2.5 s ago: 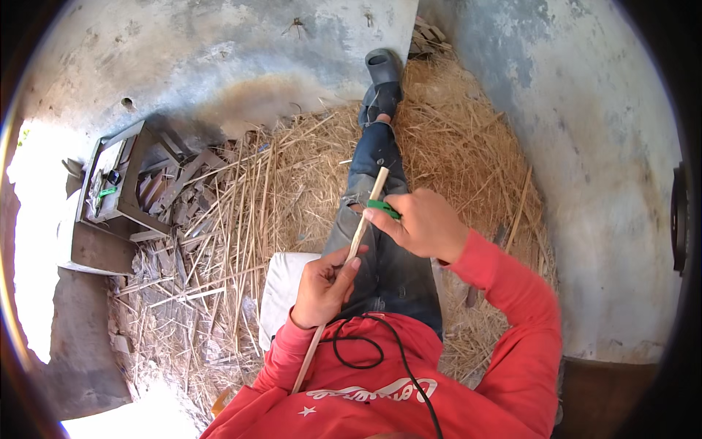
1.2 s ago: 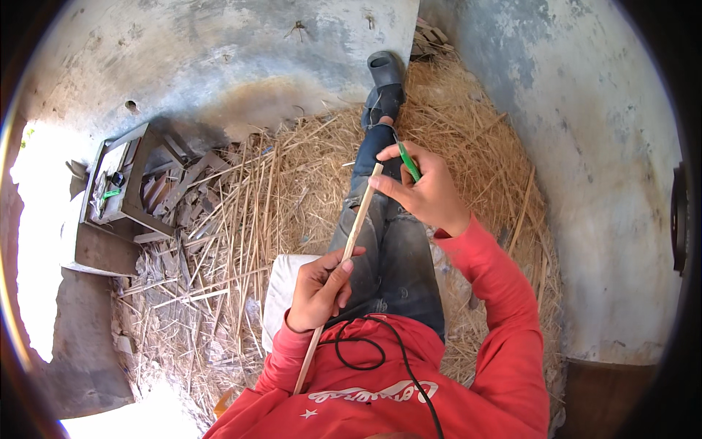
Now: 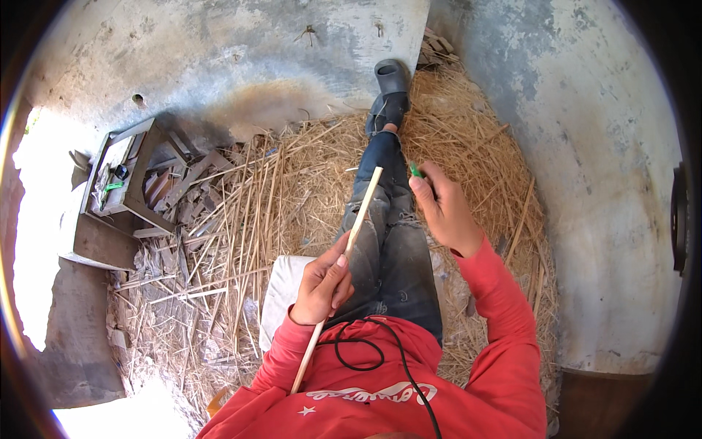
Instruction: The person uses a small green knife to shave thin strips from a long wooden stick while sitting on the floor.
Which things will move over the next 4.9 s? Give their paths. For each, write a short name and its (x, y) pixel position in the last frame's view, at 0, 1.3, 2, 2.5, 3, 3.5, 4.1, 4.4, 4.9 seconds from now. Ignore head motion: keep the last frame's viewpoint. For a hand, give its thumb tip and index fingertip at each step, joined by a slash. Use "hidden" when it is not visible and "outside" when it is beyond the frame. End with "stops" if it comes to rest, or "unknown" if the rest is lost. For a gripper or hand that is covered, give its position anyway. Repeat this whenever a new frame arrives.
small green utility knife: (419, 176) (380, 235) (394, 223) (407, 224) (381, 256) (384, 239) (379, 191) (418, 176) (373, 234)
left hand: (342, 258)/(353, 232) (315, 249)/(350, 236) (342, 265)/(355, 244) (331, 257)/(350, 242) (331, 257)/(346, 237) (343, 256)/(352, 236) (337, 247)/(349, 228) (339, 257)/(352, 237) (337, 259)/(350, 238)
right hand: (412, 180)/(413, 187) (366, 233)/(375, 234) (369, 228)/(384, 237) (375, 236)/(384, 231) (363, 266)/(371, 259) (373, 243)/(385, 248) (371, 196)/(388, 198) (405, 174)/(414, 184) (366, 227)/(380, 228)

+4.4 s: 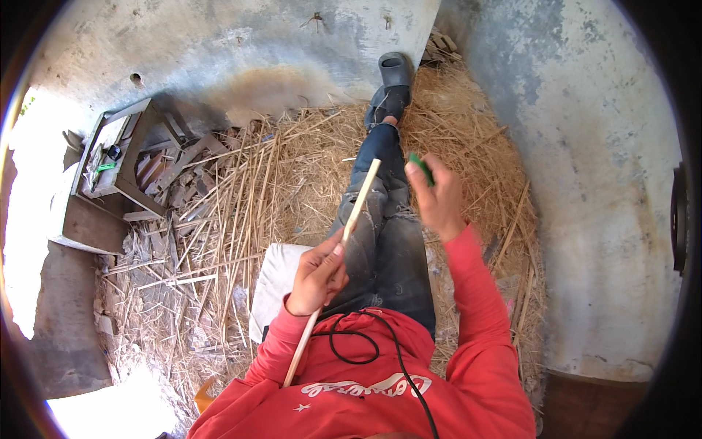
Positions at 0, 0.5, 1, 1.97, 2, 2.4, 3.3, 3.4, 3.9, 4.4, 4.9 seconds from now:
long thin wooden stick: (333, 263) (331, 269) (338, 271) (390, 224) (394, 217) (402, 201) (402, 163) (401, 165) (405, 166) (397, 165) (396, 188)
small green utility knife: (422, 169) (374, 225) (406, 177) (466, 167) (477, 165) (506, 178) (380, 224) (377, 227) (416, 173) (378, 214) (410, 192)
left hand: (338, 247)/(352, 227) (336, 249)/(350, 228) (340, 253)/(357, 234) (343, 284)/(355, 269) (336, 284)/(348, 270) (294, 256)/(297, 245) (343, 250)/(355, 264) (341, 251)/(353, 265) (342, 249)/(354, 265) (334, 255)/(347, 271) (323, 279)/(334, 296)
right hand: (410, 166)/(417, 177) (368, 217)/(381, 219) (395, 183)/(402, 194) (458, 142)/(451, 146) (469, 139)/(463, 144) (509, 148)/(496, 146) (370, 229)/(389, 229) (371, 227)/(390, 225) (395, 185)/(412, 192) (376, 224)/(393, 217) (488, 127)/(471, 145)

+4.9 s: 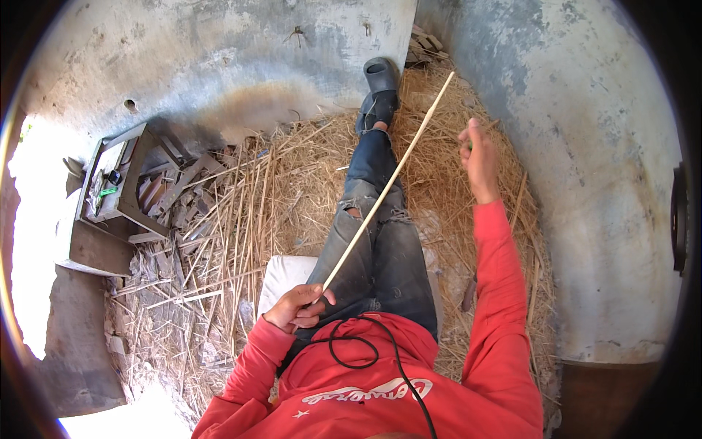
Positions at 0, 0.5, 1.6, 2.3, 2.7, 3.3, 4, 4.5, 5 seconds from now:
long thin wooden stick: (384, 192) (393, 184) (416, 148) (415, 152) (408, 148) (404, 134) (374, 114) (402, 129) (401, 125)
small green utility knife: (396, 195) (428, 167) (423, 181) (406, 194) (396, 201) (394, 208) (390, 216) (370, 242) (396, 181)
left hand: (319, 287)/(331, 303) (326, 285)/(338, 301) (327, 272)/(338, 257) (329, 271)/(347, 266) (331, 269)/(349, 266) (334, 256)/(352, 248) (325, 237)/(337, 222) (330, 237)/(332, 222) (333, 237)/(346, 229)
right hand: (469, 122)/(456, 142) (401, 160)/(400, 172) (393, 176)/(385, 181) (403, 177)/(412, 189) (392, 194)/(403, 201) (368, 216)/(382, 223) (373, 223)/(389, 240) (354, 255)/(353, 250) (388, 177)/(396, 190)

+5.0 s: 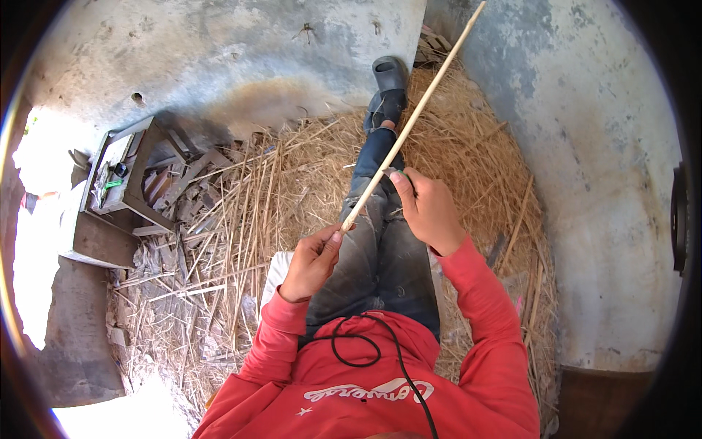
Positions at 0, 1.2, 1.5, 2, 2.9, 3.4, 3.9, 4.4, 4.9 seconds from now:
long thin wooden stick: (410, 124) (417, 120) (403, 114) (413, 126) (414, 135) (409, 135) (415, 126) (394, 110) (408, 115)
small green utility knife: (404, 180) (389, 211) (375, 239) (405, 177) (375, 221) (383, 212) (393, 203) (403, 193) (389, 205)
left hand: (339, 234)/(352, 227) (348, 232)/(348, 213) (338, 228)/(338, 213) (338, 237)/(355, 236) (340, 240)/(358, 240) (341, 237)/(357, 234) (335, 231)/(352, 225) (335, 225)/(343, 213) (345, 230)/(344, 210)
right hand: (396, 176)/(404, 189) (364, 211)/(368, 214) (359, 246)/(355, 239) (389, 179)/(394, 187) (368, 213)/(381, 220) (382, 188)/(388, 199) (360, 236)/(382, 255) (381, 197)/(389, 204) (361, 210)/(363, 212)

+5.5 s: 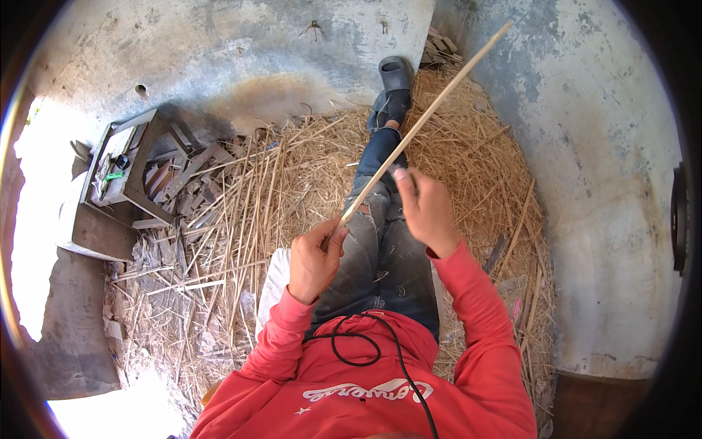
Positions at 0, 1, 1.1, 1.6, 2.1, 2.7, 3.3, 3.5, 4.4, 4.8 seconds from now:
long thin wooden stick: (417, 127) (418, 137) (413, 140) (418, 134) (416, 125) (362, 112) (419, 143) (417, 136) (407, 109) (430, 119)
small green utility knife: hidden hidden hidden hidden (406, 182) (381, 221) hidden hidden (400, 226) (472, 173)
left hand: (344, 230)/(342, 222) (342, 232)/(339, 225) (341, 235)/(338, 228) (347, 232)/(342, 222) (343, 226)/(338, 214) (322, 212)/(319, 205) (348, 226)/(348, 224) (350, 228)/(351, 226) (346, 215)/(349, 207) (355, 217)/(354, 207)
right hand: (399, 171)/(403, 187) (386, 180)/(388, 189) (392, 172)/(393, 184) (378, 190)/(376, 203) (385, 180)/(394, 208) (369, 217)/(375, 218) (379, 197)/(386, 206) (395, 177)/(398, 189) (397, 196)/(407, 231) (463, 151)/(489, 147)

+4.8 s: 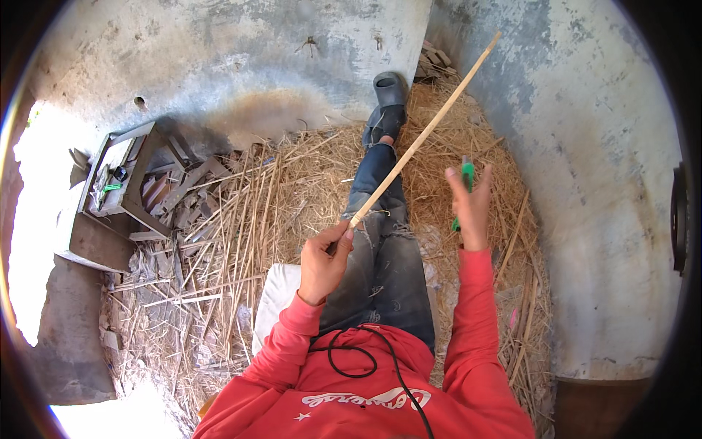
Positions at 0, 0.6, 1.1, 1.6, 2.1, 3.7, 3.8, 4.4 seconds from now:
long thin wooden stick: (422, 137) (402, 144) (404, 117) (430, 116) (423, 120) (399, 166) (399, 166) (401, 176)
small green utility knife: (464, 189) (378, 251) (442, 185) (398, 201) (391, 200) (399, 190) (388, 200) (393, 196)
left hand: (350, 234)/(348, 224) (343, 222)/(340, 213) (341, 217)/(353, 219) (354, 224)/(368, 229) (359, 227)/(368, 221) (340, 251)/(343, 240) (340, 253)/(343, 242) (334, 265)/(335, 251)
right hand: (455, 167)/(481, 162) (359, 249)/(363, 249) (418, 179)/(430, 160) (370, 203)/(369, 193) (383, 205)/(391, 212) (383, 201)/(398, 206) (376, 214)/(391, 215) (386, 205)/(400, 207)

